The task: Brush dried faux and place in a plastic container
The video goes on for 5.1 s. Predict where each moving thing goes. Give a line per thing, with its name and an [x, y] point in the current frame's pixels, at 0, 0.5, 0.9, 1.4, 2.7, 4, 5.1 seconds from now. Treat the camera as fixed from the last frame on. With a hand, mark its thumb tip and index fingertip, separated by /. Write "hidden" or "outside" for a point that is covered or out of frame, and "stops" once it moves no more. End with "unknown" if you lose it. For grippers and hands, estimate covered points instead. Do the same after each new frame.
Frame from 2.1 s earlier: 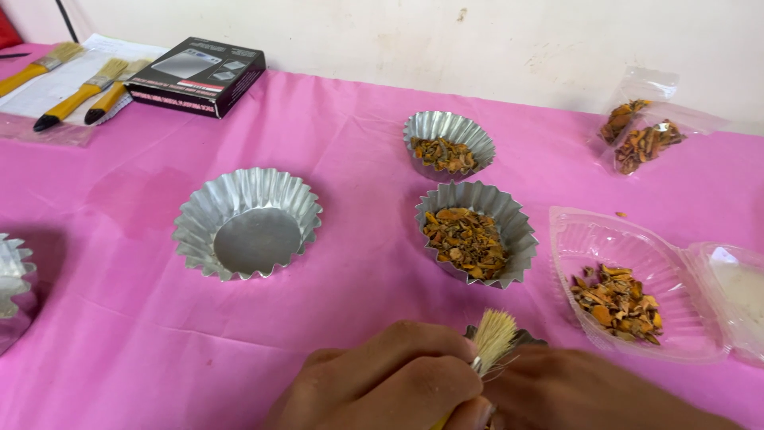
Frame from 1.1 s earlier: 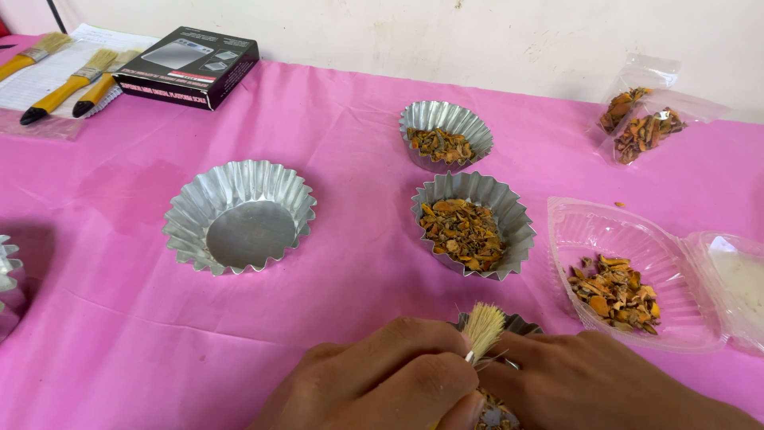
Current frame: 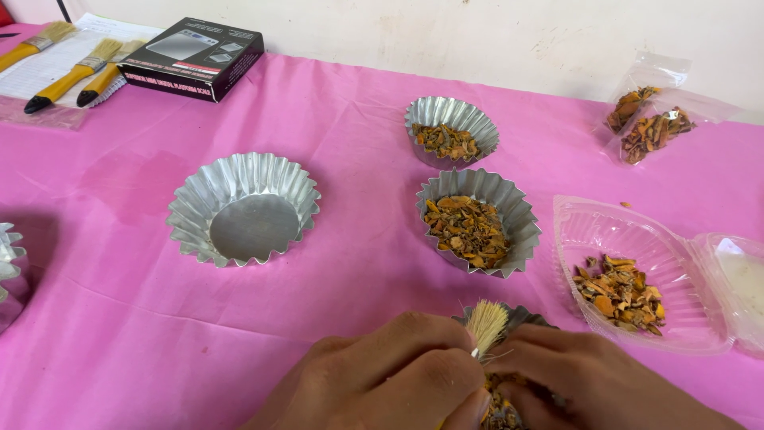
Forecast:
small paintbrush with yellow handle: [477, 350] [479, 353] [481, 356] [479, 367] [483, 376] [522, 397] [519, 417]
left hand: [471, 371]/[467, 400] [475, 386]/[468, 397] [472, 398]/[459, 418] [478, 383]/[462, 410] [471, 422]/outside [464, 374]/[451, 387] outside
right hand: [498, 382]/[483, 388] [489, 396]/[492, 397] [492, 395]/[504, 406] [548, 359]/[536, 345] [511, 391]/[544, 401] [554, 371]/[528, 359] [604, 378]/[594, 354]

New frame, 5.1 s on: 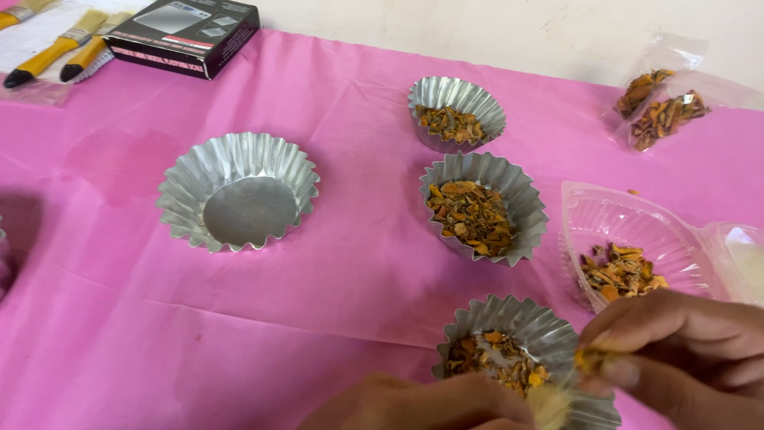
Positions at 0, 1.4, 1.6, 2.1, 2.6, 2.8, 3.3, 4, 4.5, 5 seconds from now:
small paintbrush with yellow handle: [540, 416] [504, 358] [498, 359] [516, 377] [518, 372] [513, 398] [506, 374] [500, 376] [522, 410] [529, 420]
dried orange-brown piece: hidden hidden hidden hidden hidden hidden hidden hidden [553, 367] [621, 326]
left hand: outside [473, 406]/[495, 418] [482, 410]/outside [450, 375]/[439, 395] [453, 352]/[447, 372] [470, 395]/[465, 418] [501, 413]/outside [471, 405]/outside [502, 425]/outside [506, 413]/outside
right hand: [615, 369]/[607, 345] [517, 375]/[558, 385] [528, 354]/[542, 358] [563, 370]/[553, 339] [616, 379]/[601, 361] [634, 352]/[615, 334] [611, 370]/[590, 343] [550, 380]/[541, 373] [561, 379]/[553, 390] [638, 331]/[621, 333]

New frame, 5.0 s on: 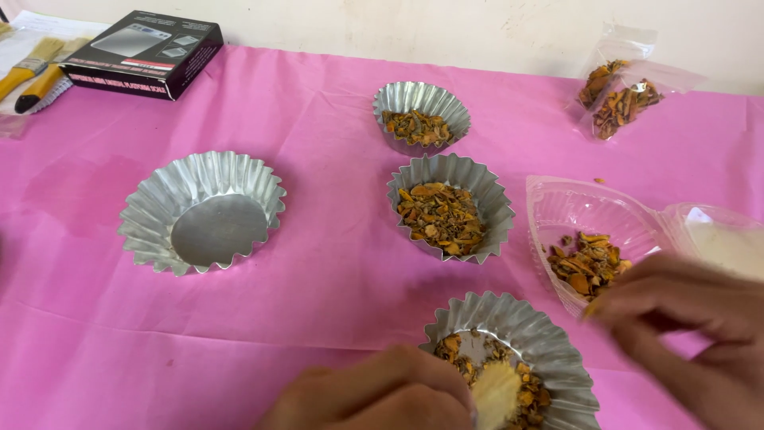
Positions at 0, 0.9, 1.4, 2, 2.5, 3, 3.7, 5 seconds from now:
small paintbrush with yellow handle: [485, 410] [463, 368] [476, 395] [486, 393] [456, 383] [438, 366] stops
dried orange-brown piece: hidden hidden hidden [555, 366] [603, 299] hidden hidden hidden
left hand: [464, 405]/outside [467, 388]/outside [442, 411]/[466, 429] [393, 353]/[389, 378] [457, 385]/[438, 404] [435, 365]/[427, 389] [437, 365]/[431, 381] [438, 359]/[435, 399]
right hand: [607, 315]/[591, 318] [511, 378]/[529, 387] [515, 364]/[496, 386] [541, 374]/[514, 365] [606, 294]/[615, 287] [514, 391]/[506, 383] [499, 416]/[504, 397] [481, 345]/[494, 356]

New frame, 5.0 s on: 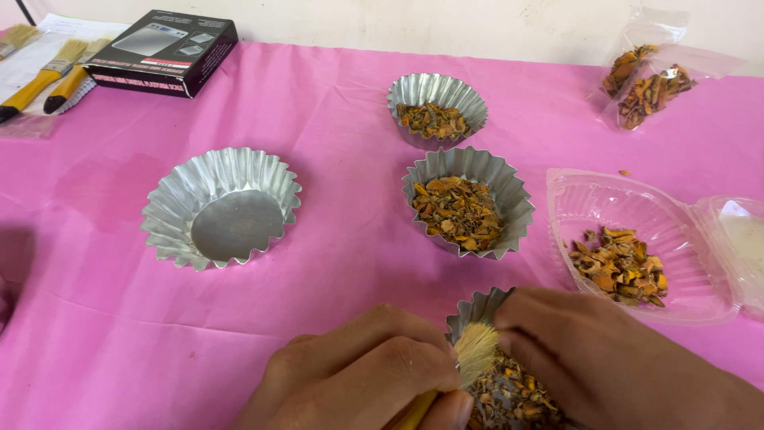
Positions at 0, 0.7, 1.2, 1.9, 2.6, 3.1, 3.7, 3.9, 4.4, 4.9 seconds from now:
small paintbrush with yellow handle: [457, 373] [462, 370] [452, 376] [470, 365] [472, 365] [468, 375] [477, 385] [469, 372] [462, 360] [478, 381]
left hand: [452, 362]/[449, 404] [490, 381]/[470, 416] [463, 374]/[441, 392] [454, 384]/[474, 393] [454, 386]/[452, 417] [473, 427]/outside outside [470, 418]/outside [461, 406]/outside [471, 421]/outside
right hand: [496, 345]/[508, 356] [534, 322]/[486, 314] [644, 289]/[628, 301] [526, 403]/[541, 389] [507, 398]/[519, 396] [514, 359]/[504, 361] [580, 328]/[564, 330] [658, 284]/[646, 253] [482, 385]/[512, 384] [530, 340]/[521, 355]

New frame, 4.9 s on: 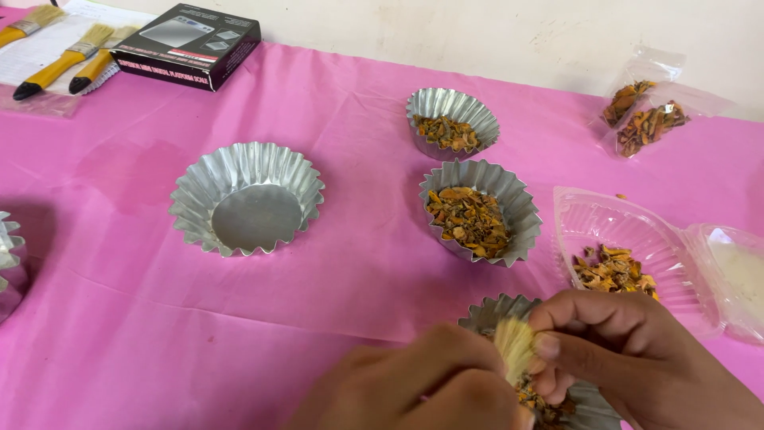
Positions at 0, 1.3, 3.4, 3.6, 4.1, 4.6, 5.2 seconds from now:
small paintbrush with yellow handle: [509, 368] [472, 347] [526, 374] [516, 365] [503, 349] [495, 353] [510, 352]
left hand: [500, 405]/outside [460, 389]/[476, 348] [485, 387]/[511, 382] [480, 389]/[503, 384] [485, 367]/[502, 379] [449, 371]/[505, 380] [477, 376]/[513, 378]
right hand: [538, 343]/[528, 358] [525, 362]/[508, 350] [548, 328]/[548, 301] [568, 323]/[567, 301] [647, 308]/[643, 305] [535, 385]/[549, 389] [525, 385]/[549, 390]

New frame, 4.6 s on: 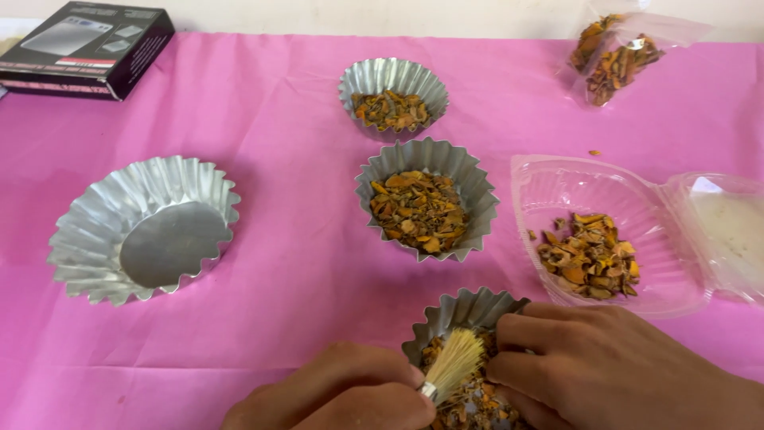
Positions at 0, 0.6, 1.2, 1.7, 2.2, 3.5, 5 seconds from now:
small paintbrush with yellow handle: [431, 389] [437, 398] [456, 428] outside [425, 400] [430, 411] [435, 407]
dried orange-brown piece: hidden hidden [512, 346] [525, 360] hidden hidden hidden
left hand: [376, 422]/[443, 421] outside outside outside [395, 417]/[415, 426] [387, 373]/[407, 389] [391, 418]/outside
right hand: [506, 390]/[522, 392] [495, 392]/[521, 394] [529, 341]/[504, 349] [535, 352]/[513, 363] [571, 355]/[543, 338] [590, 299]/[573, 298] [523, 340]/[516, 348]

